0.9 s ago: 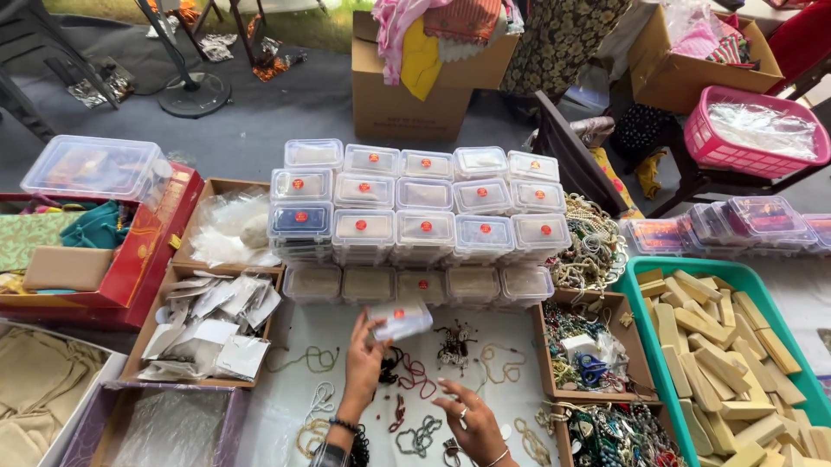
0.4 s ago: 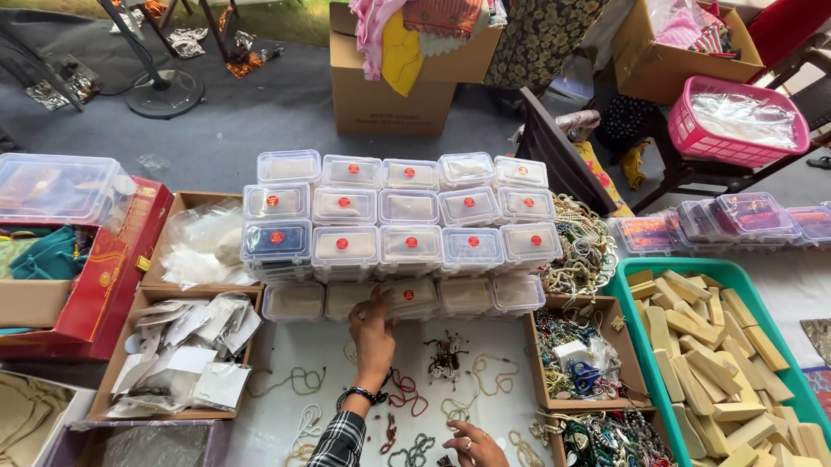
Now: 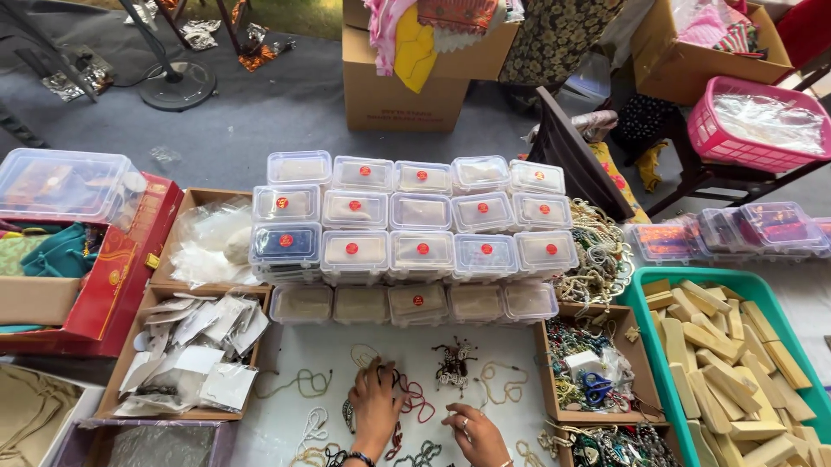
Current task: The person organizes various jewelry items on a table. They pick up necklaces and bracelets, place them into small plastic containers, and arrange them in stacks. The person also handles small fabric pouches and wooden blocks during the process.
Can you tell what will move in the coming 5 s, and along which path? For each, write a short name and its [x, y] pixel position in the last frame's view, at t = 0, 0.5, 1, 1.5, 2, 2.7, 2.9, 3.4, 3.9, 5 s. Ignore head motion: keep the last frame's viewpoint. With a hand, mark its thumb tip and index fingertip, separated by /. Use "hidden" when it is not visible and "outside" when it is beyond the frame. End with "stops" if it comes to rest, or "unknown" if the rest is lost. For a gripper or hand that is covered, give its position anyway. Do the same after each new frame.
small bunch of black cord necklaces: [387, 376] [380, 399] [428, 426] [454, 413] [448, 394] [477, 393] [461, 393] [424, 393] [410, 425] [392, 428]
left hand: [400, 392]/[390, 359] [377, 386]/[386, 382] [391, 442]/[379, 421] outside outside [56, 465]/[23, 454] outside/[30, 463] outside/[33, 441] [48, 438]/[55, 424] [36, 435]/[30, 445]
right hand: [457, 428]/[447, 422] [431, 420]/[423, 406] [450, 415]/[433, 405] [468, 401]/[450, 385] [459, 374]/[440, 366] [488, 381]/[473, 369] [473, 366]/[463, 356] [431, 424]/[425, 389] outside/[402, 420] outside/[383, 436]

